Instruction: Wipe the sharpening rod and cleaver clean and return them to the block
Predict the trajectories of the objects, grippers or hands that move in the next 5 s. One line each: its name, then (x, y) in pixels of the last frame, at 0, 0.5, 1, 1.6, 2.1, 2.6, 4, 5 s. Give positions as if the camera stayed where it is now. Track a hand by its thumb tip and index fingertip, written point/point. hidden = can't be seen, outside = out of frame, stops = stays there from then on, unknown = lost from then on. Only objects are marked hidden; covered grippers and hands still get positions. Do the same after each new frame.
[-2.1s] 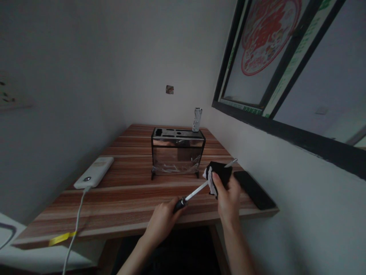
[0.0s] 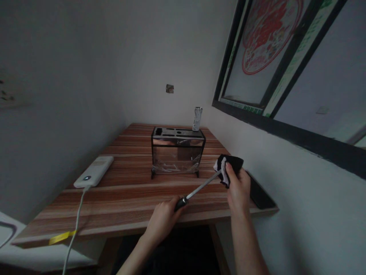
sharpening rod with black handle: (197, 189) (199, 177) (200, 180) (195, 188) (196, 189) (188, 194) (196, 190) (198, 190)
black cloth with white edge: (229, 167) (190, 189) (191, 190) (211, 175) (228, 165) (199, 185) (220, 171) (245, 169)
right hand: (226, 164)/(224, 162) (185, 191)/(189, 181) (186, 191)/(189, 183) (206, 174)/(205, 171) (227, 162)/(224, 160) (192, 187)/(195, 181) (214, 171)/(214, 167) (247, 165)/(244, 161)

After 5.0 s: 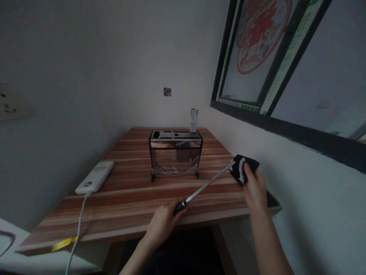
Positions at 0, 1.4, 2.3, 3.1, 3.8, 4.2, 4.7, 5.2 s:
sharpening rod with black handle: (197, 192) (145, 109) (165, 82) (169, 89) (167, 92) (167, 96) (175, 116) (175, 130)
black cloth with white edge: (244, 168) (200, 187) (202, 191) stops
left hand: (183, 209)/(183, 209) (122, 108)/(115, 106) (159, 46)/(151, 42) (162, 57)/(159, 61) (161, 60)/(157, 64) (162, 66)/(157, 69) (174, 95)/(172, 98) (178, 120)/(174, 123)
right hand: (245, 164)/(242, 161) (208, 180)/(203, 181) (200, 159)/(201, 146) (198, 159)/(196, 151) stops

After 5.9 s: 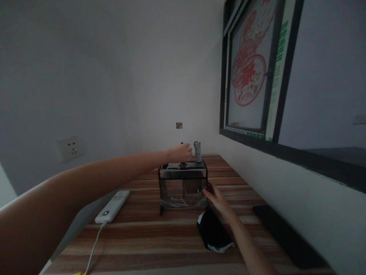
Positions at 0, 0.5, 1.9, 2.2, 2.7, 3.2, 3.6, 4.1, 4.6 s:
steel cleaver with wrapped handle: (198, 156) (198, 156) (198, 156) (198, 158) (199, 161) (195, 154) (200, 137) (217, 114) (231, 207)
left hand: (187, 157)/(185, 160) (190, 160)/(190, 163) (156, 186)/(159, 191) (157, 186)/(158, 194) (157, 186)/(158, 194) (158, 187)/(158, 195) (159, 187)/(159, 195) (153, 184)/(154, 192) (178, 208)/(181, 210)
right hand: (204, 190)/(204, 181) (205, 190)/(204, 181) (197, 157)/(190, 158) (195, 157)/(196, 161) (195, 160)/(198, 161) (195, 145)/(198, 147) (207, 119)/(210, 122) (225, 139)/(234, 150) (221, 248)/(228, 271)

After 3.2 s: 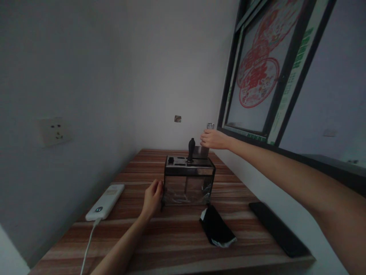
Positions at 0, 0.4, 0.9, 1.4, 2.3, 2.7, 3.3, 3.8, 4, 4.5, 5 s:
black cloth with white edge: (217, 227) (217, 227) (217, 227) (217, 227) (200, 245) (186, 240) (178, 249) (184, 210) (190, 218) (189, 218) (191, 221)
steel cleaver with wrapped handle: (202, 151) (210, 134) (241, 112) (244, 206) (242, 218) (227, 215) (214, 227) (195, 216) (185, 195) stops
left hand: (162, 182)/(161, 190) (162, 183)/(161, 190) (157, 180)/(157, 188) (188, 205)/(189, 208) outside/(201, 247) outside/(194, 244) outside/(189, 252) (181, 230)/(189, 209) (200, 241)/(208, 222) (194, 246)/(208, 228) (198, 251)/(209, 230)
right hand: (203, 142)/(206, 144) (222, 116)/(224, 120) (249, 140)/(253, 151) (238, 246)/(242, 268) (243, 260)/outside (232, 270)/(228, 267) outside (205, 248)/(200, 254) (202, 240)/(201, 247) (200, 243)/(203, 248) (207, 238)/(202, 240)

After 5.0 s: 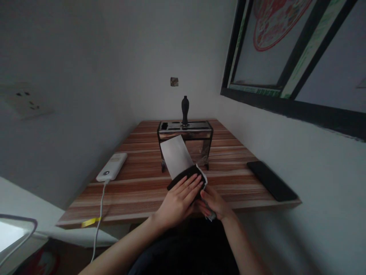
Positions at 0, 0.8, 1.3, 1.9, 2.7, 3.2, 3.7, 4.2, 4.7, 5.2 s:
black cloth with white edge: (188, 179) (188, 181) (176, 157) (164, 141) (186, 177) (189, 181) (188, 180) (176, 158) (165, 140) (180, 159)
steel cleaver with wrapped handle: (180, 159) (177, 162) (188, 177) (182, 174) (176, 160) (179, 161) (179, 160) (188, 178) (182, 175) (193, 177)
left hand: (192, 200)/(203, 185) (192, 203)/(203, 187) (183, 173)/(189, 157) (172, 155)/(174, 138) (193, 196)/(202, 179) (196, 203)/(206, 189) (185, 203)/(204, 184) (177, 177)/(190, 160) (170, 157)/(178, 139) (183, 179)/(195, 162)
right hand: (200, 191)/(197, 192) (192, 204)/(189, 194) (193, 198)/(194, 197) (193, 203)/(196, 200) (195, 198)/(198, 197) (198, 198)/(196, 195) (196, 197)/(195, 196) (195, 199)/(196, 198) (195, 201)/(197, 200) (197, 197)/(197, 196)

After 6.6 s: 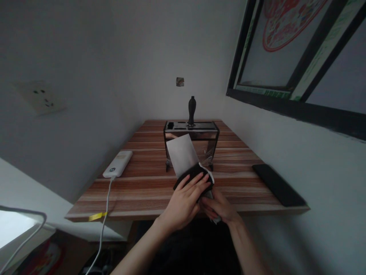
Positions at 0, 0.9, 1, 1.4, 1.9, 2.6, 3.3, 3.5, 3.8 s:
black cloth with white edge: (194, 177) (175, 137) (174, 137) (185, 155) (195, 182) (195, 184) (172, 143) (170, 140) (169, 144)
steel cleaver with wrapped handle: (185, 157) (189, 173) (189, 174) (196, 176) (184, 161) (184, 162) (188, 173) (186, 173) (183, 171)
left hand: (195, 200)/(211, 185) (177, 153)/(187, 139) (177, 155)/(187, 140) (188, 173)/(199, 159) (196, 206)/(212, 189) (194, 209)/(210, 191) (176, 161)/(185, 143) (172, 155)/(180, 138) (165, 152)/(173, 137)
right hand: (202, 198)/(202, 200) (199, 202)/(201, 200) (199, 202)/(201, 200) (201, 199)/(201, 198) (200, 199)/(203, 205) (199, 200)/(201, 204) (198, 200)/(200, 200) (198, 202)/(199, 201) (196, 197)/(197, 195)

